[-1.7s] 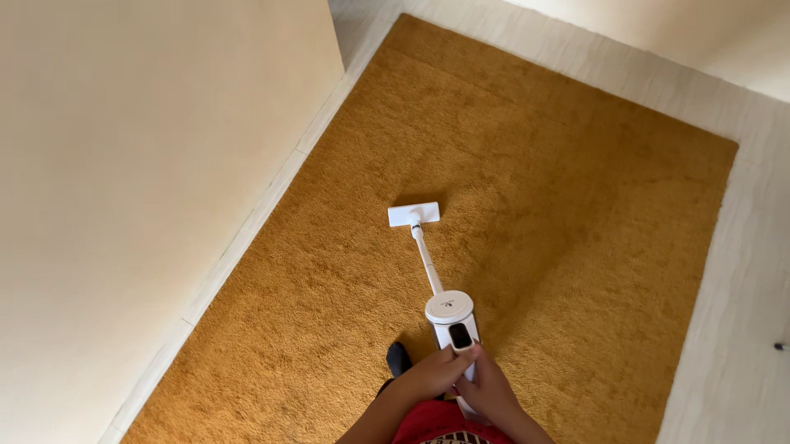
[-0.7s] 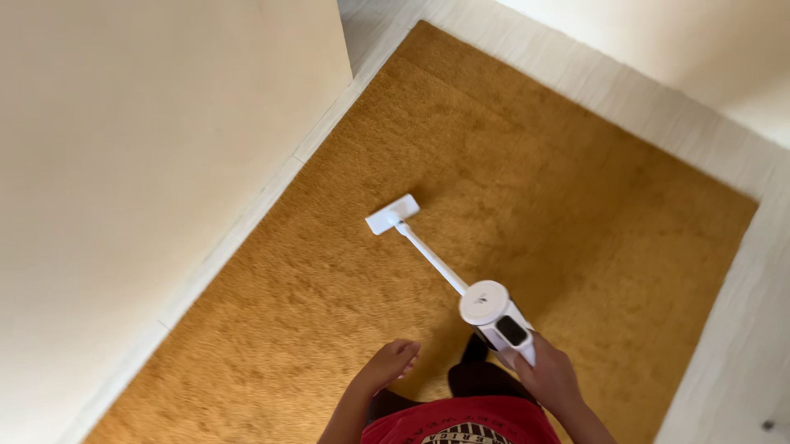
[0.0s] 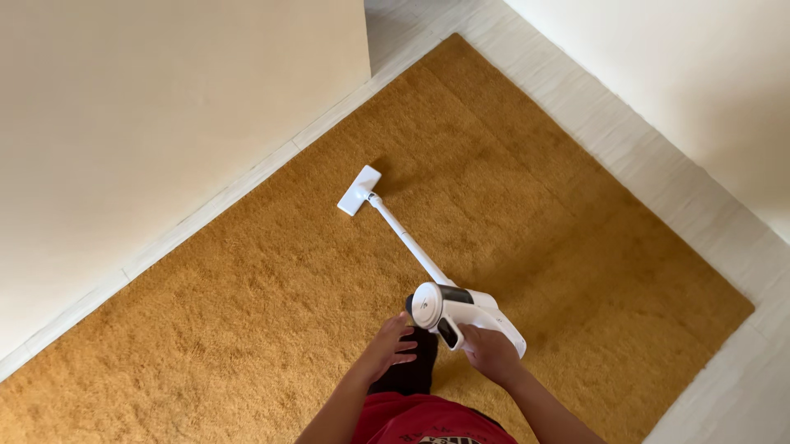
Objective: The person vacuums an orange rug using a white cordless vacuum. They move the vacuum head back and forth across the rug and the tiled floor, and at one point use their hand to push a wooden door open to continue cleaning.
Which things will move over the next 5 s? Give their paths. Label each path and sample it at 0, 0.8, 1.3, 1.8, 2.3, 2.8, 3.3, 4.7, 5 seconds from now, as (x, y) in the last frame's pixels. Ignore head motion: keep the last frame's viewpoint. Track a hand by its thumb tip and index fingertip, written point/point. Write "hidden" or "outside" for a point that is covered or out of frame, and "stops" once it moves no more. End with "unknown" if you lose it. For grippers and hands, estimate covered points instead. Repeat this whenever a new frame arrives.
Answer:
white cordless stick vacuum: (449, 303) (436, 299) (518, 304) (508, 287) (489, 189) (476, 126) (494, 96) (532, 114) (503, 97)
left hand: (401, 315)/(404, 315) (408, 295)/(399, 293) (502, 288)/(484, 280) (428, 310)/(425, 310) (397, 272)/(395, 275) (391, 258)/(391, 263) (466, 219)/(458, 225) (442, 234)/(441, 240) (429, 248)/(429, 253)
right hand: (464, 343)/(457, 326) (435, 351)/(435, 333) (508, 351)/(511, 333) (515, 332)/(521, 336) (498, 223)/(506, 224) (490, 154)/(499, 154) (509, 119)/(515, 121) (551, 140)/(558, 143) (521, 121)/(529, 124)

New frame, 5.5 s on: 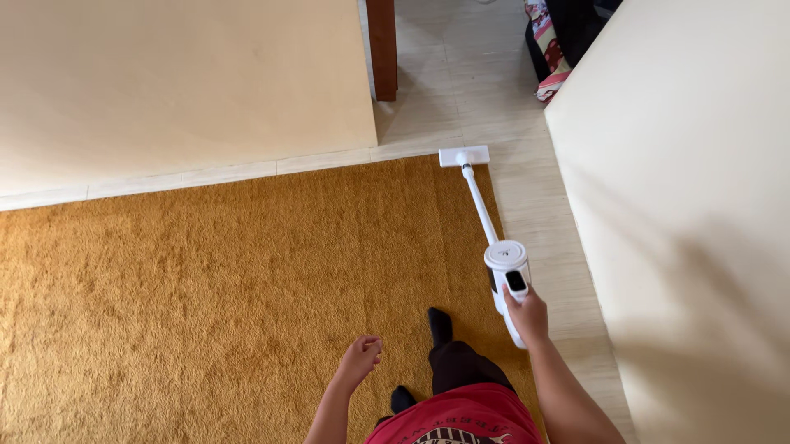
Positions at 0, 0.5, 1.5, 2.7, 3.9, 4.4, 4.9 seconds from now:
white cordless stick vacuum: (505, 255) (510, 341) (524, 263) (538, 347) (509, 283) (525, 325) (510, 270)
left hand: (380, 342)/(378, 342) (353, 374)/(355, 375) (370, 368)/(372, 366) (386, 337)/(386, 337) (372, 334)/(373, 336) (381, 322)/(382, 323) (369, 327)/(373, 327)
right hand: (504, 288)/(511, 290) (517, 386)/(525, 383) (529, 300)/(537, 303) (549, 393)/(557, 393) (516, 320)/(523, 319) (533, 366)/(543, 365) (515, 310)/(522, 311)

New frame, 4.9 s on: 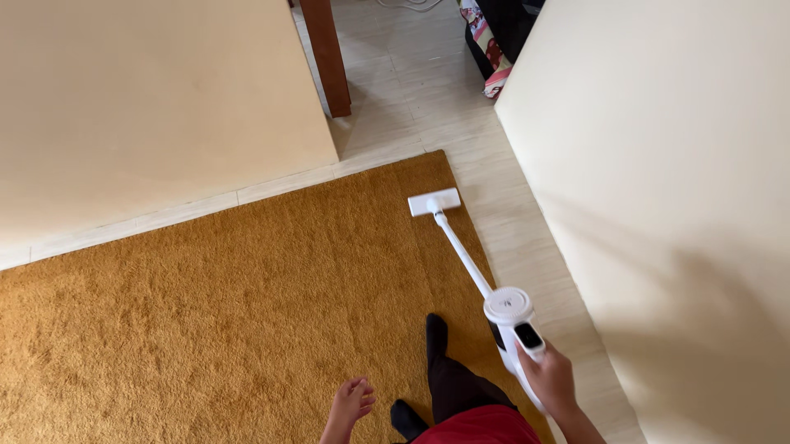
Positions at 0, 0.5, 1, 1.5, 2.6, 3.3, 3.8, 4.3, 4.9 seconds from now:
white cordless stick vacuum: (507, 305) (469, 271) (498, 331) (500, 353) (517, 323) (513, 307) (490, 234) (497, 272) (545, 378)
left hand: (363, 379)/(367, 378) (357, 369)/(360, 369) (347, 369)/(351, 372) (360, 364)/(362, 363) (386, 366)/(389, 367) (386, 360)/(387, 361) (382, 371)/(385, 372) (381, 353)/(381, 355) (412, 365)/(412, 371)
right hand: (519, 348)/(525, 347) (477, 306)/(485, 308) (506, 376)/(516, 370) (510, 401)/(523, 399) (534, 367)/(540, 361) (540, 350)/(546, 346) (505, 265)/(512, 267) (508, 307)/(513, 303) (569, 396)/(571, 384)

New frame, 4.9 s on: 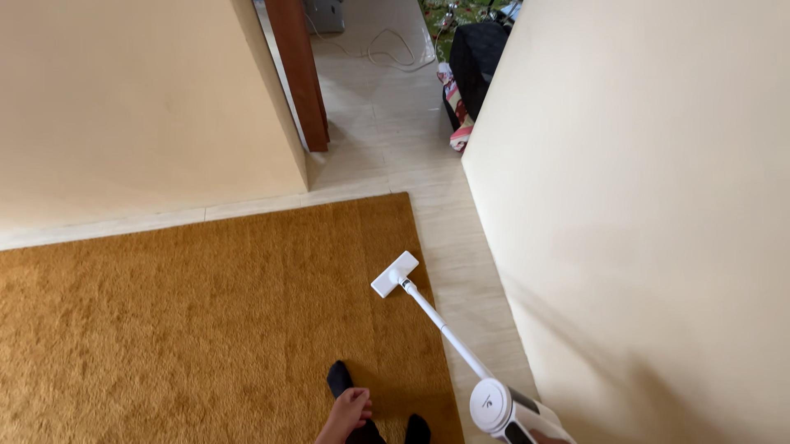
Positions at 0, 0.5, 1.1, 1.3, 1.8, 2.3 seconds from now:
white cordless stick vacuum: (491, 402) (459, 352) (407, 304) (412, 333) (460, 393) (437, 351)
left hand: (370, 386)/(370, 392) (332, 428)/(335, 428) (313, 420)/(317, 419) (314, 410)/(317, 410) (353, 377)/(354, 380) (343, 377)/(349, 377)
right hand: (512, 420)/(515, 409) (491, 393)/(495, 385) (422, 339)/(428, 328) (429, 370)/(434, 358) (479, 437)/(485, 421) (455, 393)/(463, 382)

